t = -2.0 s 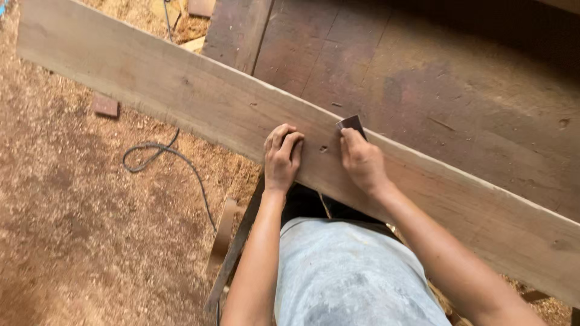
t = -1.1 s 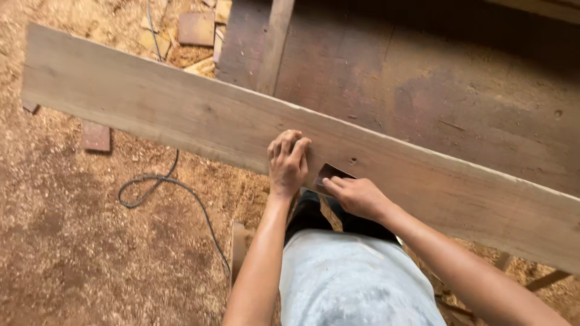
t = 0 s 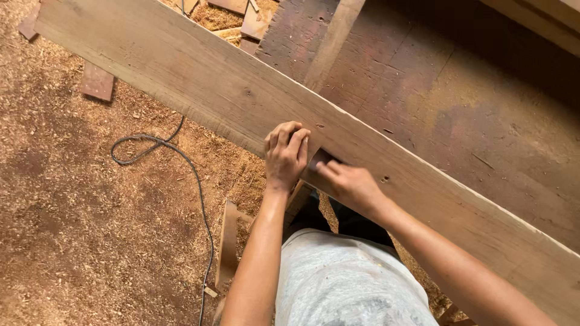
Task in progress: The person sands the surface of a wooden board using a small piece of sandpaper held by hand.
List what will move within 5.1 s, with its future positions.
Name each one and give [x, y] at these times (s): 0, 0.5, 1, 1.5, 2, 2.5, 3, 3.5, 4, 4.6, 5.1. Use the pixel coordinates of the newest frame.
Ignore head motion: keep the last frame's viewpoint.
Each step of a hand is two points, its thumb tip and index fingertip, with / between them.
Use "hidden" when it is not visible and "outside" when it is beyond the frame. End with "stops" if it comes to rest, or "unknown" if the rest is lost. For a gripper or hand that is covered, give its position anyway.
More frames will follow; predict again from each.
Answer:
small dark piece of sandpaper: [320, 163] [337, 138] [316, 140] [299, 169] [324, 184] [324, 175] [356, 199] [408, 239] [434, 259] [441, 277] [440, 291]
left hand: [308, 135]/[305, 130] [305, 145]/[302, 140] [291, 141]/[290, 134] [273, 139]/[277, 134] [273, 113]/[272, 108] [286, 108]/[286, 101] [374, 163]/[379, 152] [396, 203]/[410, 186] [417, 232]/[431, 224] [428, 260]/[442, 255] [432, 291]/[447, 285]
right hand: [331, 176]/[321, 160] [329, 159]/[328, 152] [324, 158]/[320, 151] [312, 179]/[300, 169] [316, 198]/[309, 186] [320, 192]/[320, 180] [346, 208]/[348, 200] [398, 244]/[393, 244] [420, 256]/[406, 255] [440, 274]/[427, 269] [434, 287]/[421, 284]

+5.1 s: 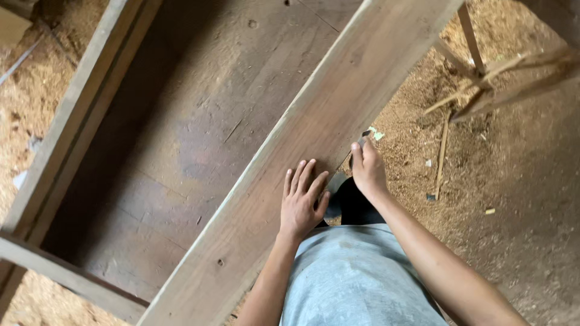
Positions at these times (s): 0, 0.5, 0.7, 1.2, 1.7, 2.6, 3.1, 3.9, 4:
small dark piece of sandpaper: [363, 139] [343, 166] [342, 162] [347, 156] [358, 146] [358, 132] [382, 114] [405, 95] [405, 92]
left hand: [326, 196]/[324, 175] [321, 170]/[325, 149] [321, 172]/[319, 150] [314, 160]/[321, 143] [315, 153]/[323, 137] [324, 149]/[326, 134] [339, 135]/[342, 111] [337, 137]/[342, 116] [335, 138]/[340, 117]
right hand: [352, 155]/[352, 159] [337, 168]/[338, 169] [334, 171]/[336, 170] [336, 164]/[337, 164] [355, 147]/[352, 147] [356, 125]/[354, 131] [375, 115]/[369, 122] [397, 93]/[390, 96] [400, 93]/[392, 100]

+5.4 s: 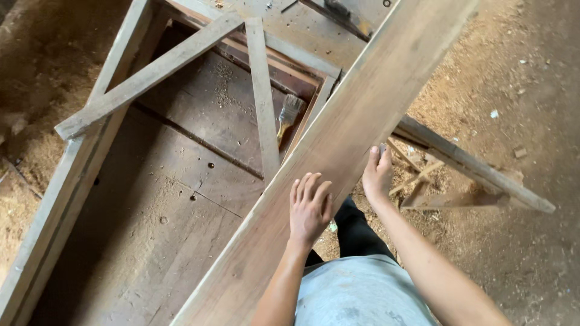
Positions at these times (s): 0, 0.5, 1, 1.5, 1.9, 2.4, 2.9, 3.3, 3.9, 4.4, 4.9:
small dark piece of sandpaper: [382, 149] [390, 119] [392, 126] [373, 124] [359, 121] [362, 124] [367, 108] [368, 136] [352, 157] [344, 182] [345, 162]
left hand: [329, 195]/[328, 182] [325, 181]/[320, 172] [348, 162]/[344, 153] [340, 156]/[336, 146] [333, 149]/[330, 138] [331, 154]/[327, 142] [330, 153]/[325, 140] [330, 173]/[326, 162] [320, 186]/[319, 172] [317, 191]/[318, 177] [321, 184]/[320, 168]
right hand: [372, 149]/[371, 148] [387, 119]/[383, 119] [389, 127]/[384, 131] [372, 130]/[373, 138] [358, 123]/[362, 131] [357, 133]/[358, 141] [358, 129]/[361, 131] [362, 144]/[366, 151] [344, 173]/[348, 178] [339, 191]/[343, 191] [341, 167]/[343, 169]

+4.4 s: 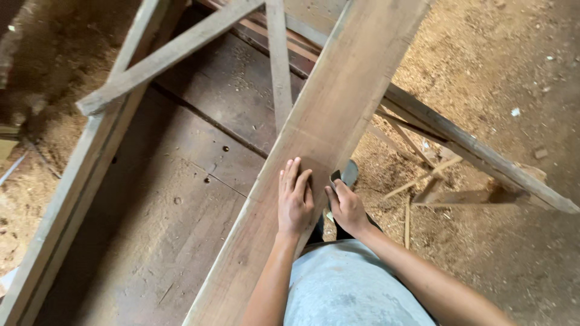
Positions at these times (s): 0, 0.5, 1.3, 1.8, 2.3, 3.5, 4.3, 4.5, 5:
small dark piece of sandpaper: [335, 177] [340, 158] [344, 142] [321, 177] [312, 186] [342, 155] stops
left hand: [307, 184]/[309, 169] [312, 177]/[312, 161] [305, 184]/[307, 172] [299, 190]/[298, 176] [286, 214]/[282, 200] [298, 204]/[295, 187] [312, 166]/[311, 144] stops
right hand: [330, 186]/[334, 186] [335, 162]/[337, 164] [334, 169]/[334, 168] [321, 183]/[322, 182] [312, 197]/[314, 197] [328, 168]/[337, 168] [330, 158]/[335, 160] stops

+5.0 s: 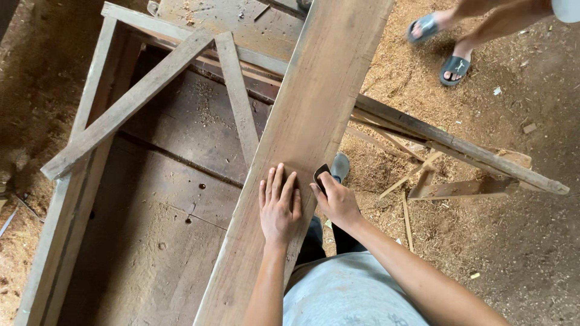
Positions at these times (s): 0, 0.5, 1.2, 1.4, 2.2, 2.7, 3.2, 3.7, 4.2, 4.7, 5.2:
small dark piece of sandpaper: [322, 173] [324, 172] [333, 135] [358, 98] [331, 126] [321, 167] [312, 152] [312, 172] [306, 225] [293, 230] [285, 216]
left hand: [297, 191]/[292, 171] [298, 190]/[294, 171] [318, 152]/[311, 131] [312, 152]/[309, 133] [302, 179]/[296, 163] [298, 222]/[288, 208] [285, 236]/[275, 223] [280, 229]/[270, 221] [288, 237]/[280, 228] [266, 268]/[258, 257] [254, 276]/[250, 264]
right hand: [312, 186]/[320, 182] [313, 184]/[322, 180] [339, 131]/[335, 139] [349, 122]/[351, 128] [337, 135]/[335, 139] [324, 171]/[329, 169] [310, 175]/[317, 171] [314, 189]/[319, 190] [316, 225]/[313, 227] [304, 239]/[299, 239] [291, 229]/[283, 228]

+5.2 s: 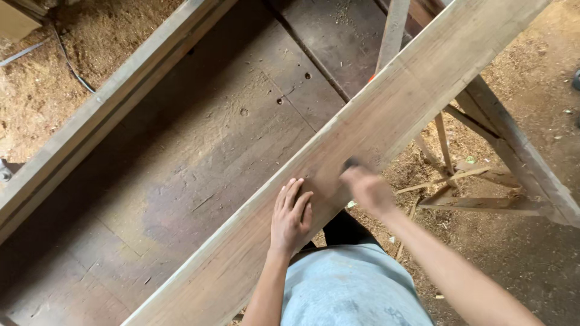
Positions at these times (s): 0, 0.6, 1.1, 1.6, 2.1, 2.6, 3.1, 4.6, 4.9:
small dark piece of sandpaper: [351, 166] [388, 139] [382, 136] [349, 166] [366, 151] [364, 146] [353, 154] [328, 156] [326, 150]
left hand: [308, 205]/[309, 192] [309, 202]/[311, 190] [309, 200]/[308, 182] [321, 190]/[314, 176] [332, 192]/[326, 178] [328, 189]/[319, 175] [327, 189]/[318, 176] [313, 197]/[306, 186] [310, 198]/[302, 186]
right hand: [351, 180]/[342, 177] [379, 141]/[378, 144] [376, 143]/[376, 148] [354, 178]/[348, 176] [366, 165]/[365, 169] [369, 153]/[364, 157] [355, 170]/[356, 171] [337, 166]/[328, 160] [331, 165]/[323, 158]

